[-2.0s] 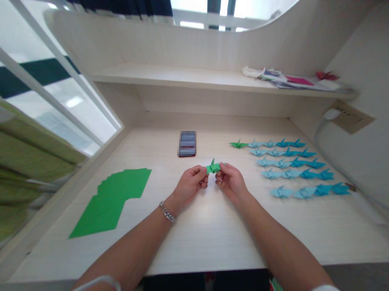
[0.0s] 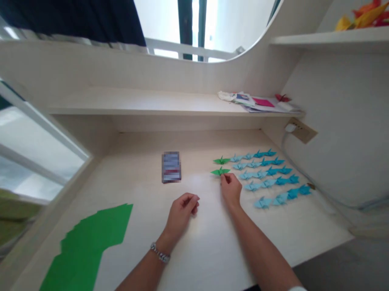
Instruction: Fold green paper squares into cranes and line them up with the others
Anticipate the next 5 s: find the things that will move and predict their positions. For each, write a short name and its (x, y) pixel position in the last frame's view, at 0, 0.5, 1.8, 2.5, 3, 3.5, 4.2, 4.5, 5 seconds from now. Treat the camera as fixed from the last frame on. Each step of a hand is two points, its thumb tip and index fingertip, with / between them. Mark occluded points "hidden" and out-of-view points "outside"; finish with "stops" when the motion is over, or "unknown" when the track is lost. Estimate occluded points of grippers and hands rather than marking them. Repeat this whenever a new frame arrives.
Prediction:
green paper square: (111, 226) (111, 226) (111, 226) (113, 226) (115, 225) (175, 203) (184, 203) stops
left hand: (198, 198)/(199, 202) (198, 199)/(199, 205) (201, 204)/(202, 209) (114, 232)/(105, 227) (112, 233)/(114, 227) (167, 210)/(165, 198) (177, 204)/(170, 195) (175, 202)/(175, 201) (175, 199)/(175, 200)
right hand: (223, 175)/(222, 176) (227, 171)/(226, 171) (216, 215)/(214, 222) (217, 220)/(221, 234) (218, 221)/(218, 231) (178, 202)/(177, 198) (192, 197)/(193, 197) stops

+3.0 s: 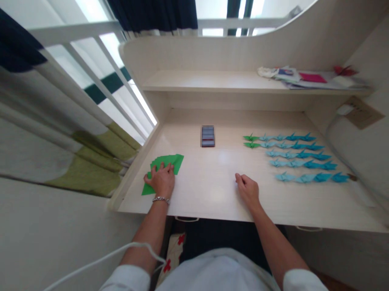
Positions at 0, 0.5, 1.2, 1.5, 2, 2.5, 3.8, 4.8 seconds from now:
green paper square: (173, 164) (209, 158) (215, 161) (215, 160) (215, 161) (215, 160) (214, 165) (212, 157)
left hand: (173, 166)/(172, 165) (204, 159)/(203, 153) (210, 159)/(205, 154) (209, 157)/(208, 158) (209, 156)/(209, 157) (209, 156)/(208, 158) (208, 160)/(207, 161) (206, 157)/(208, 156)
right hand: (239, 176)/(238, 184) (211, 156)/(210, 156) (221, 157)/(221, 159) (221, 158)/(222, 159) (221, 157)/(221, 158) (221, 156)/(222, 158) (221, 159)/(221, 163) (220, 158)/(219, 158)

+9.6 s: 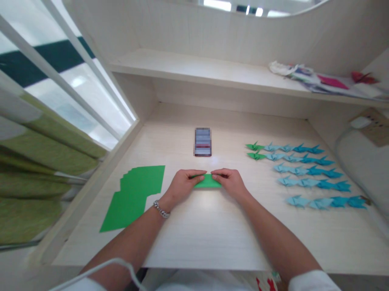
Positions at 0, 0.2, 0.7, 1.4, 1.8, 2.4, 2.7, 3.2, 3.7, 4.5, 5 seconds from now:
green paper square: (208, 181) (208, 181) (210, 180) (207, 186) (207, 187) (208, 193) (208, 190) (210, 188) (209, 185) (212, 179) (213, 177)
left hand: (204, 178)/(207, 172) (204, 178)/(207, 173) (209, 176)/(210, 174) (210, 179)/(212, 177) (209, 180)/(213, 177) (213, 180)/(213, 181) (211, 177)/(211, 180) (212, 178)/(210, 178) (207, 174)/(207, 176) (209, 175)/(209, 177) (209, 177)/(209, 180)
right hand: (214, 177)/(211, 174) (214, 177)/(211, 174) (217, 174)/(217, 168) (217, 176)/(215, 173) (216, 177)/(214, 173) (213, 180)/(213, 178) (215, 178)/(217, 173) (218, 173)/(221, 170) (216, 174)/(217, 176) stops

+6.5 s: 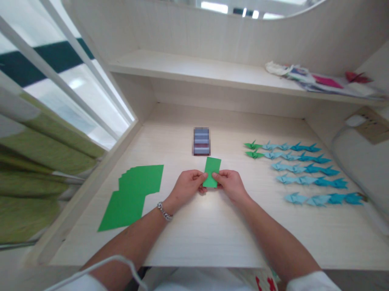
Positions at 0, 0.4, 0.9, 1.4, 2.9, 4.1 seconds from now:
green paper square: (211, 172) (211, 172) (209, 170) (206, 172) (207, 178) (209, 180)
left hand: (210, 176)/(209, 180) (209, 175)/(208, 181) (209, 175)/(206, 180) (209, 177)/(206, 176) (208, 169)/(205, 173) (208, 174)/(208, 174)
right hand: (213, 174)/(212, 179) (212, 174)/(213, 180) (210, 175)/(211, 181) (207, 180)/(210, 186) (209, 172)/(208, 174) (212, 174)/(210, 175)

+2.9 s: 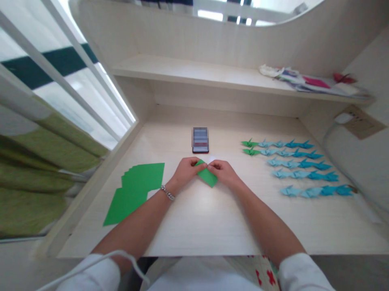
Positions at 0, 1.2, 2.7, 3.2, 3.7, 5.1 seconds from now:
green paper square: (207, 175) (209, 176) (218, 171) (207, 168) (206, 175) (202, 183)
left hand: (207, 166)/(204, 170) (207, 170)/(208, 171) (199, 168)/(199, 171) (204, 166)/(204, 168) (206, 169)/(206, 168) (204, 174)/(208, 172)
right hand: (208, 168)/(208, 170) (211, 171)/(209, 171) (221, 165)/(222, 166) (215, 162)/(215, 163) (210, 168)/(213, 168) (209, 171)/(207, 170)

